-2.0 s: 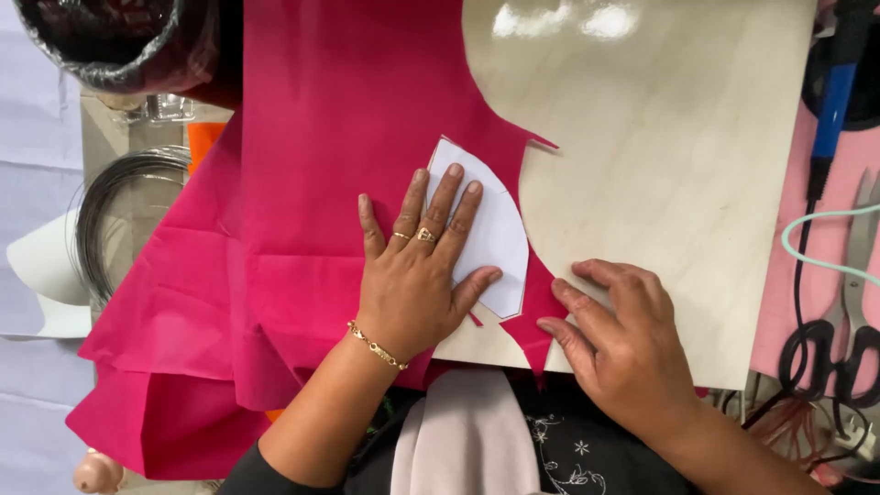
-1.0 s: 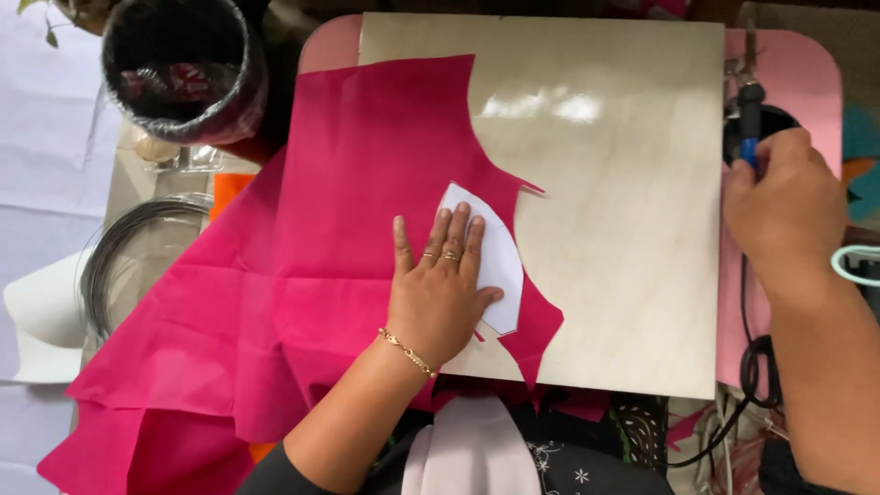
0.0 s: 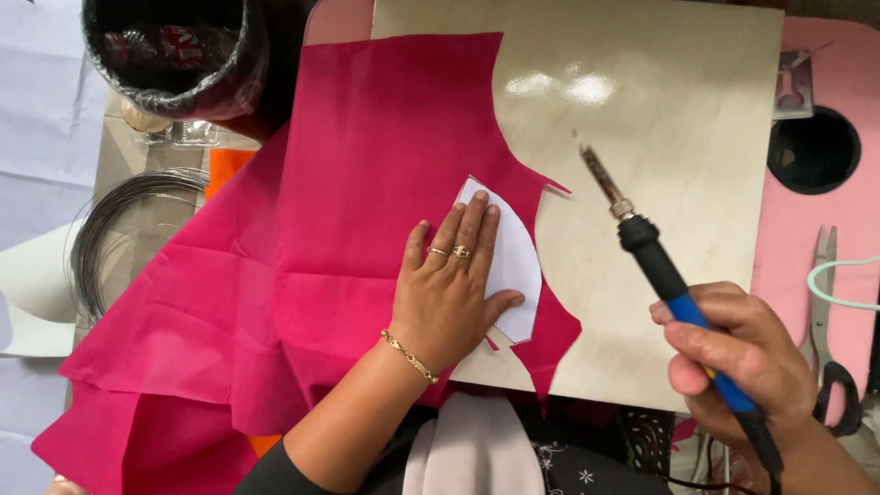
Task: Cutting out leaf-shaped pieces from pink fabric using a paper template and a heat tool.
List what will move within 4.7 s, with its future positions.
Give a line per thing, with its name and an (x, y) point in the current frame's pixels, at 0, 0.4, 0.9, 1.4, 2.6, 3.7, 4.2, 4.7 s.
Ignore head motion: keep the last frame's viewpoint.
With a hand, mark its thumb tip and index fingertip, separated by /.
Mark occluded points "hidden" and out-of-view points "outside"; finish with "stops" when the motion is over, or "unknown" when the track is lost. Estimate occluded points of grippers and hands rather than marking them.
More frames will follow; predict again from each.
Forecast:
blue and black soldering iron: (678, 298) (636, 207) (548, 172) (547, 172) (600, 233) (586, 228) (596, 236) (604, 246)
left hand: (522, 296)/(493, 209) (520, 285)/(498, 208) (520, 280)/(499, 206) (518, 279)/(499, 205) stops
right hand: (674, 376)/(670, 331) (626, 253)/(608, 240) (542, 217)/(538, 209) (541, 218)/(535, 206) (620, 261)/(619, 246) (613, 263)/(631, 231) (624, 276)/(639, 236) (629, 281)/(641, 256)

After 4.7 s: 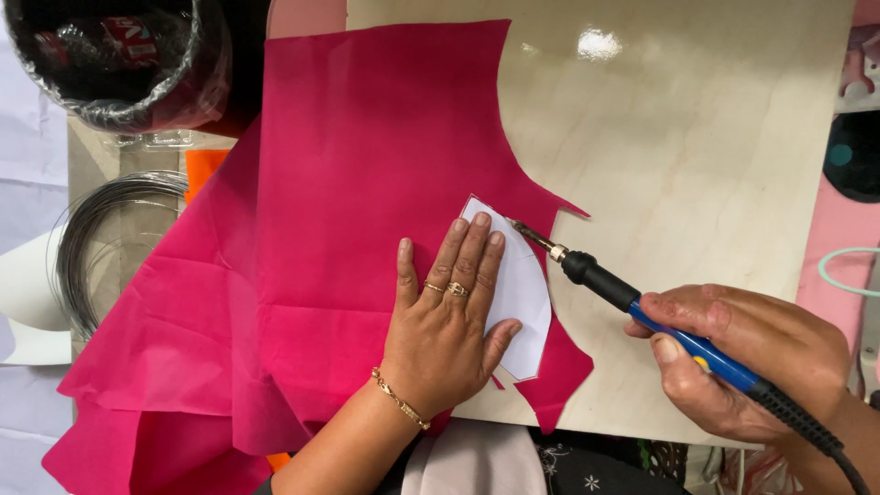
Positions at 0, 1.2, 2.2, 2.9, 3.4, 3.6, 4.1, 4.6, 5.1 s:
blue and black soldering iron: (638, 305) (652, 331) (571, 238) (570, 188) (558, 207) (647, 297) (666, 328) (738, 304) outside
small pointed pink fabric scrap: (560, 373) (560, 373) (560, 373) (560, 373) (560, 373) (560, 373) (551, 379) (614, 368) (627, 372)
left hand: (524, 320)/(500, 236) (523, 320)/(499, 236) (525, 322)/(502, 237) (522, 323)/(499, 240) (523, 341)/(505, 256) (524, 344)/(503, 255) (546, 360)/(505, 254) (547, 360)/(539, 280) (539, 378)/(541, 298)
right hand: (664, 337)/(681, 313) (680, 356)/(679, 333) (569, 288)/(554, 255) (577, 235)/(562, 228) (564, 269)/(548, 256) (621, 351)/(622, 345) (561, 384)/(631, 370) (624, 353)/(695, 341) (864, 265)/outside

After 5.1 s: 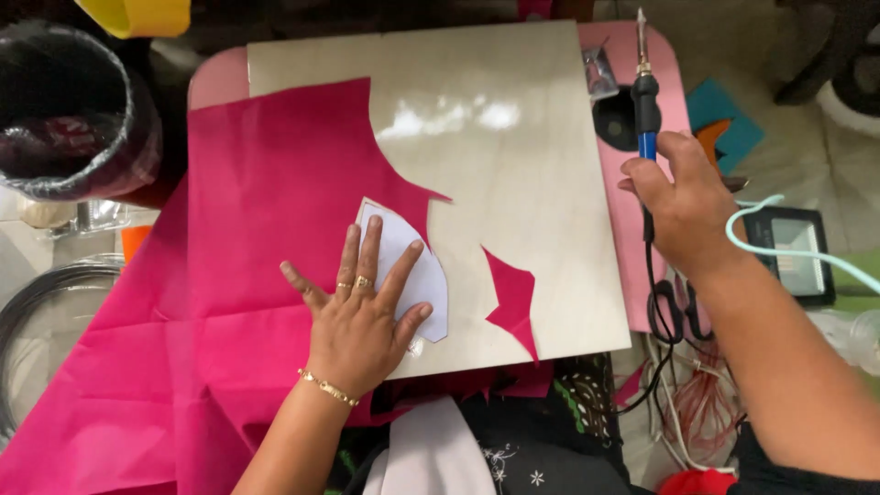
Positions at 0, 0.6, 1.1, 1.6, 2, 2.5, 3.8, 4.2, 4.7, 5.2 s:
blue and black soldering iron: (648, 133) (608, 108) (599, 112) stops
large pink fabric sheet: (213, 296) (205, 329) (203, 340) (207, 320) (207, 320) (207, 320) (207, 320) (195, 332) (209, 270) (228, 344)
white leaf-shaped paper template: (403, 271) (403, 271) (396, 271) (442, 353) (355, 345) (424, 351) (399, 292) (490, 290) (556, 408) (541, 270)
small pointed pink fabric scrap: (512, 298) (512, 298) (512, 298) (512, 298) (529, 459) outside (416, 452) outside outside hidden
leaf-shaped pink fabric piece: hidden hidden hidden (442, 410) (458, 428) (459, 385) hidden hidden hidden hidden
left hand: (432, 306)/(419, 243) (356, 312)/(333, 261) (349, 318)/(334, 269) (328, 328)/(299, 288) (428, 447)/(416, 437) (392, 379)/(404, 397) (327, 303)/(344, 315) (320, 359)/(306, 308) (379, 209)/(350, 164) (401, 403)/(384, 354)
right hand: (627, 181)/(631, 164) (641, 155)/(599, 136) (391, 407)/(388, 323) (493, 413)/(497, 411) (511, 449)/(531, 399) (497, 392)/(504, 365) (411, 342)/(403, 276) (490, 333)/(502, 325) (565, 465)/(547, 434) (547, 315)/(569, 277)

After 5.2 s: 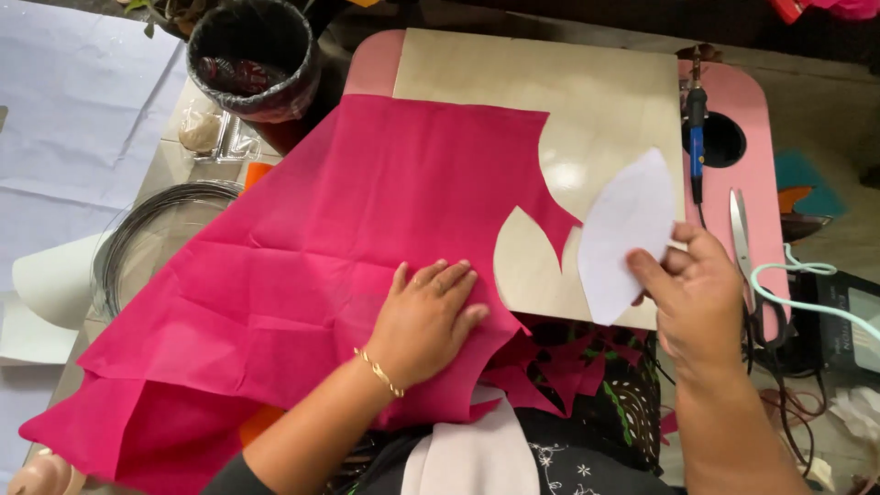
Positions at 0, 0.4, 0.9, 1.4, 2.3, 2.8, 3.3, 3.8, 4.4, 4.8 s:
large pink fabric sheet: (316, 268) (301, 268) (290, 272) stops
white leaf-shaped paper template: (626, 237) (556, 167) (497, 176) (498, 168) (498, 166) stops
left hand: (483, 310)/(473, 273) (474, 234)/(467, 187) (477, 191)/(466, 157) (490, 197)/(481, 149) unknown
right hand: (634, 255)/(659, 230) (566, 174)/(597, 143) (509, 178)/(517, 148) (513, 164)/(520, 138) (520, 196)/(518, 183) (519, 202)/(513, 185) (522, 196)/(510, 185) (535, 185)/(518, 166) (529, 192)/(518, 182) (530, 195)/(520, 184)

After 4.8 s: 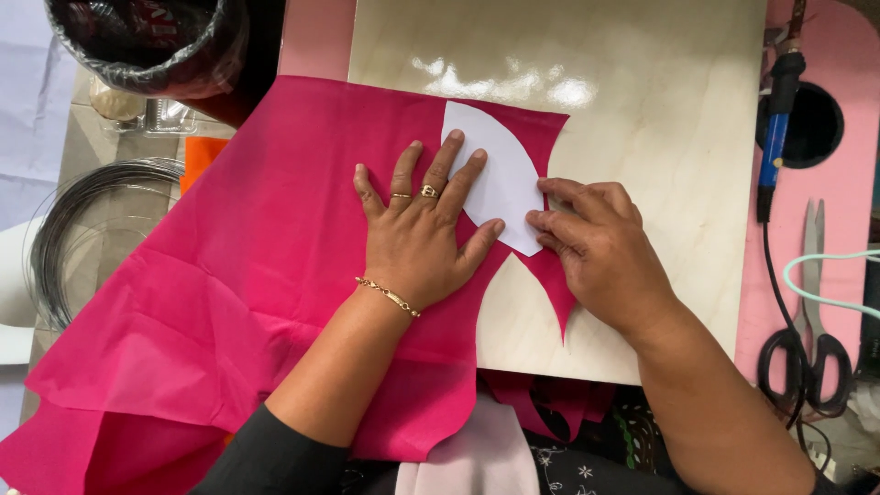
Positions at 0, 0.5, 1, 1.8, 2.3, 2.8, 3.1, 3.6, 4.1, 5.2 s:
blue and black soldering iron: (778, 115) (778, 115) (778, 115) (784, 111) (836, 114) (771, 237) (754, 208) (586, 112) (555, 105) (540, 101)
left hand: (500, 227)/(479, 153) (499, 229)/(479, 153) (512, 232)/(477, 159) (515, 239)/(486, 150) (515, 242)/(484, 152) (514, 237)/(484, 143) stops
right hand: (542, 233)/(529, 218) (542, 237)/(529, 218) (538, 236)/(532, 233) (765, 108)/(798, 108) (837, 114)/(826, 112) (733, 284)/(784, 179) (752, 238)/(728, 156) (556, 115)/(558, 91) (533, 108)/(531, 91) (514, 96)/(510, 85)

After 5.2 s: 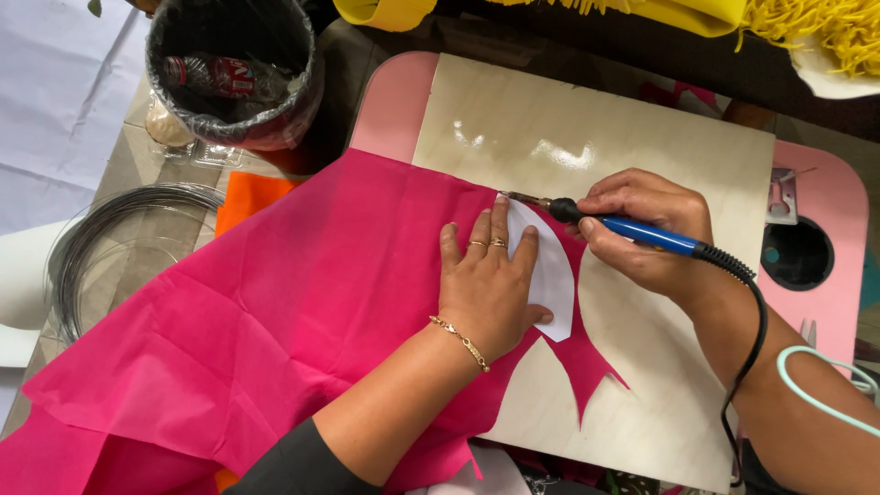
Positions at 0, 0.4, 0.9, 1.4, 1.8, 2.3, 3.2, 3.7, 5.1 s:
blue and black soldering iron: (601, 223) (606, 221) (615, 224) (624, 232) (632, 239) (640, 246) (608, 227) (602, 221) (631, 242)
right hand: (579, 215)/(577, 205) (583, 215)/(584, 207) (590, 226)/(594, 216) (599, 235)/(604, 225) (606, 242)/(610, 232) (614, 249)/(618, 238) (585, 225)/(589, 216) (580, 219)/(583, 210) (607, 242)/(612, 234)

